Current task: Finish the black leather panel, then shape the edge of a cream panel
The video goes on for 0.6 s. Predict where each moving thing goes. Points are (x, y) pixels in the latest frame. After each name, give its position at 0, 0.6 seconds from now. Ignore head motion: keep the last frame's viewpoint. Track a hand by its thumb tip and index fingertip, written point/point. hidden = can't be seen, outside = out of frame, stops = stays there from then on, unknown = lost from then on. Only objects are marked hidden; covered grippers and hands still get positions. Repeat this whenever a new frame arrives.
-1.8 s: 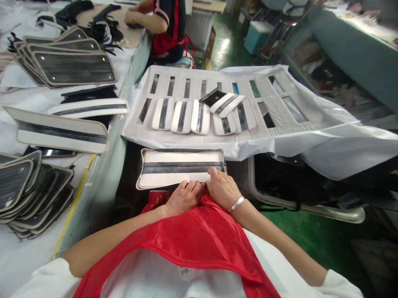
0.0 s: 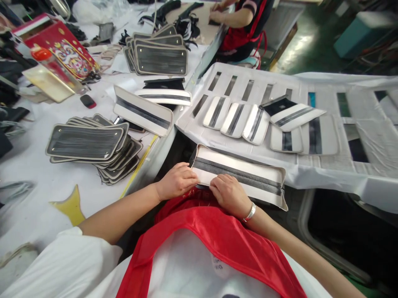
left hand: (195, 185)/(200, 183) (200, 174)/(200, 173)
right hand: (211, 186)/(213, 189) (211, 180)/(213, 174)

